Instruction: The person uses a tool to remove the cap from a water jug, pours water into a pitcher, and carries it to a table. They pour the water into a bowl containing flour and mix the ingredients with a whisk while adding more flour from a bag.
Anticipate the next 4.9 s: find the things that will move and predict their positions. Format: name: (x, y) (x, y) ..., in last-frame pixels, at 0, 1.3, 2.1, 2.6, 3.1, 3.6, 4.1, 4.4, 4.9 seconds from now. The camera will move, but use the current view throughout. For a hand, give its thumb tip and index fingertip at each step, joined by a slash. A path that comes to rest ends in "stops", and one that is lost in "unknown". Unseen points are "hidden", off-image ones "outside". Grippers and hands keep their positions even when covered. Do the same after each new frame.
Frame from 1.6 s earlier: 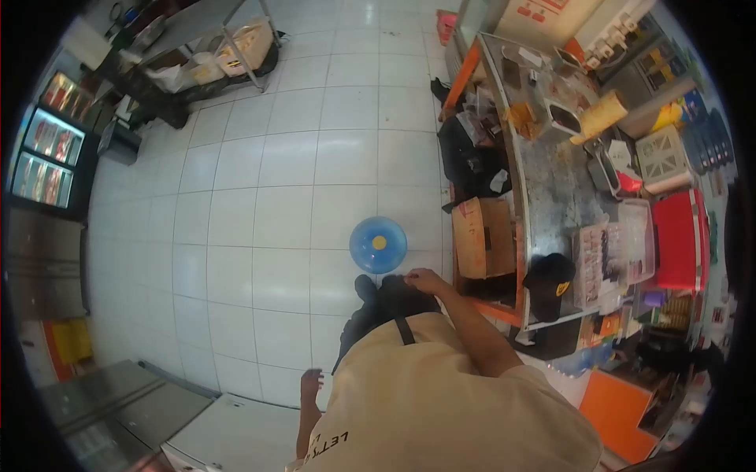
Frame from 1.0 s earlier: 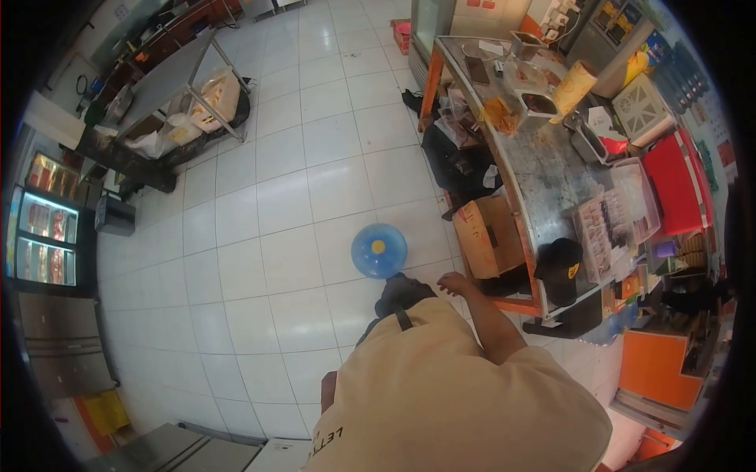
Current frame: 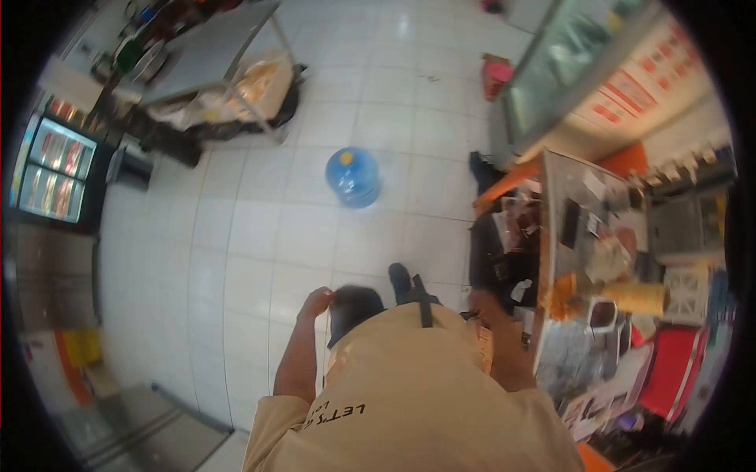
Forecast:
left hand: (333, 296)/(331, 297) (260, 262)/(263, 267) unknown
right hand: (468, 302)/(465, 303) (365, 172)/(365, 177) unknown

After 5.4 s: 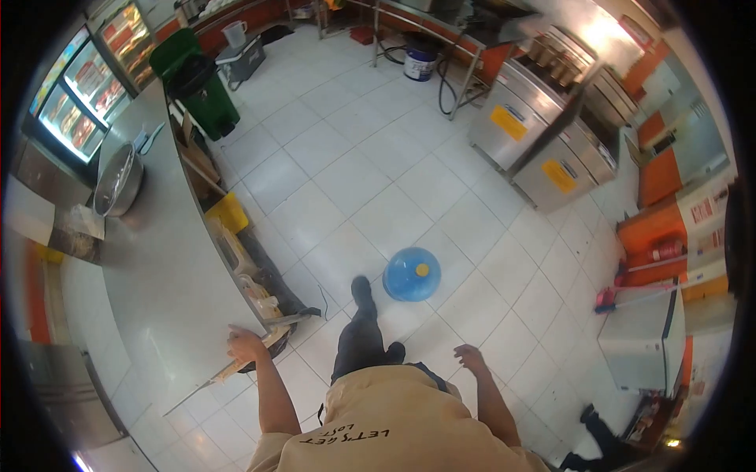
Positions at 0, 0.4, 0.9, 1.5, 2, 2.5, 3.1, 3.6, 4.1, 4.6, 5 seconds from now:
left hand: (234, 326)/(239, 336) (228, 326)/(235, 336) (226, 326)/(237, 333) (224, 322)/(234, 330) (297, 141)/(296, 149) (334, 157)/(335, 165) (322, 181)/(323, 187) (280, 139)/(284, 144) (362, 11)/(364, 12) (245, 83)/(247, 86) (291, 80)/(292, 84)
right hand: (459, 352)/(455, 352) (430, 289)/(428, 292) (406, 237)/(407, 241) (445, 236)/(445, 241) (434, 161)/(433, 167) (450, 124)/(448, 128) (367, 59)/(368, 62) (428, 85)/(430, 86) (420, 105)/(419, 109) (376, 10)/(375, 13) (346, 12)/(347, 15)

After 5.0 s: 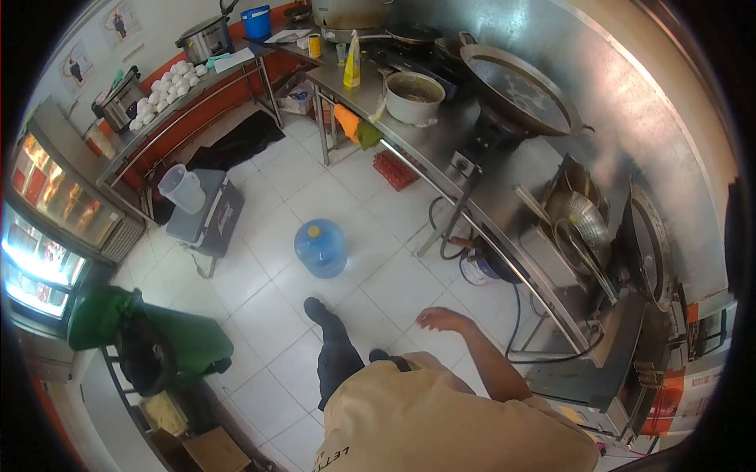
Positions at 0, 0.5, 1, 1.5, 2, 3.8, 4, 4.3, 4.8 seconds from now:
left hand: (324, 432)/(325, 429) (228, 309)/(232, 309) (244, 332)/(247, 335) (230, 213)/(233, 214) (272, 184)/(276, 189) (265, 240)/(265, 244) (249, 191)/(248, 198) (218, 171)/(220, 173) (233, 150)/(234, 156)
right hand: (422, 322)/(419, 321) (289, 203)/(294, 200) (293, 189)/(298, 190) (397, 284)/(398, 289) (372, 242)/(373, 245) (269, 68)/(266, 72) (237, 13)/(231, 15) (218, 25)/(212, 23) (273, 99)/(275, 103)

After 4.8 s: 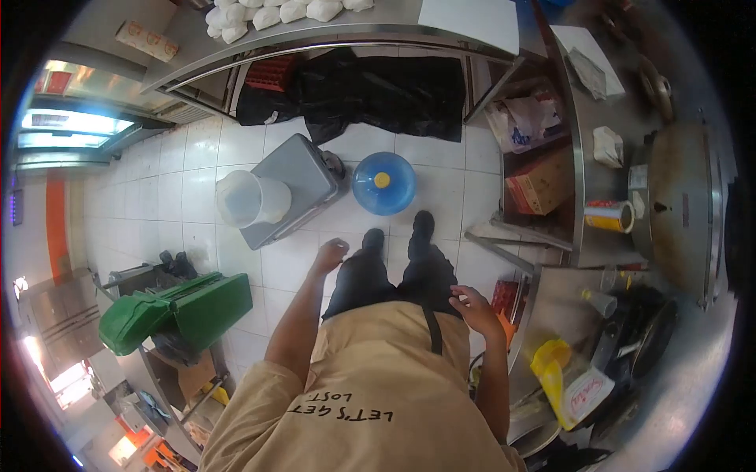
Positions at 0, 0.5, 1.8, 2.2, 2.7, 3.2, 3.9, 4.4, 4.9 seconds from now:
left hand: (347, 248)/(345, 247) (385, 190)/(371, 184) (375, 173)/(376, 178) (376, 179)/(377, 181) (363, 200)/(364, 200) (279, 336)/(285, 336) (390, 399)/(398, 392) (406, 396)/(408, 392) (386, 363)/(386, 359)
right hand: (452, 299)/(454, 287) (414, 268)/(422, 260) (415, 252)/(418, 253) (414, 249)/(418, 250) (418, 249)/(421, 246) (413, 202)/(415, 200) (290, 312)/(292, 308) (283, 362)/(285, 357) (259, 380)/(260, 377)

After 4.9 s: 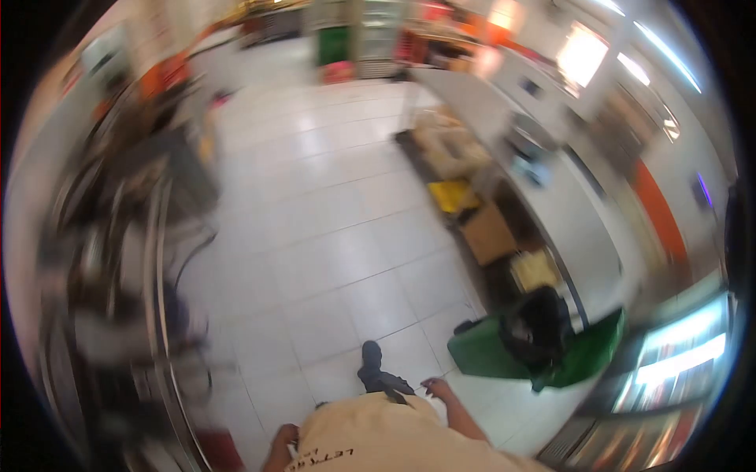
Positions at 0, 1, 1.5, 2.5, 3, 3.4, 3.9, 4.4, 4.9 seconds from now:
left hand: (301, 435)/(302, 433) (281, 277)/(284, 277) (321, 167)/(325, 168) (349, 124)/(351, 128) (337, 106)/(338, 110) unknown
right hand: (422, 388)/(421, 385) (409, 259)/(408, 259) (407, 241)/(409, 248) (441, 36)/(440, 38) (425, 5)/(424, 2) unknown

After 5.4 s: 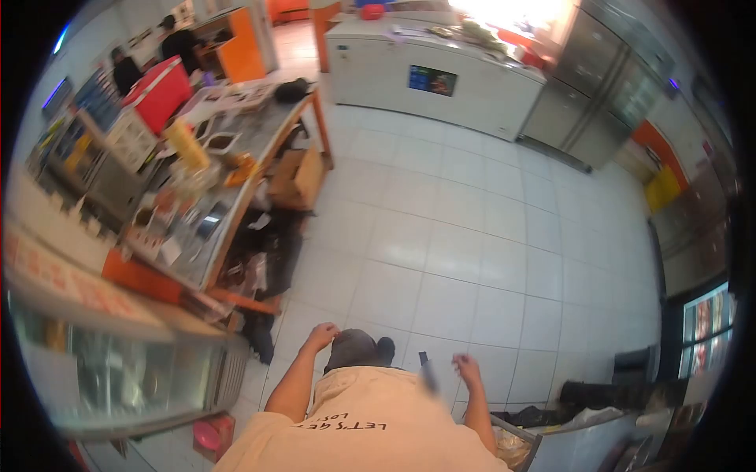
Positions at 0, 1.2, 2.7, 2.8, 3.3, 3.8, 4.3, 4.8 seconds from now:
small knife with black and yellow handle: hidden (521, 67) (521, 67) (521, 67) (520, 66) (478, 102) (456, 123) (393, 163)
left hand: (337, 334)/(338, 337) (416, 163)/(414, 167) (441, 91)/(441, 94) (445, 98)/(446, 102) (470, 78)/(469, 82) (500, 137)/(499, 141) (495, 157)/(493, 161) (507, 226)/(506, 228)
right hand: (456, 358)/(453, 360) (488, 225)/(487, 230) (523, 73)/(523, 70) (527, 68)/(525, 64) (526, 68)/(526, 66) (488, 98)/(487, 100) (464, 115)/(463, 116) (402, 154)/(404, 148)

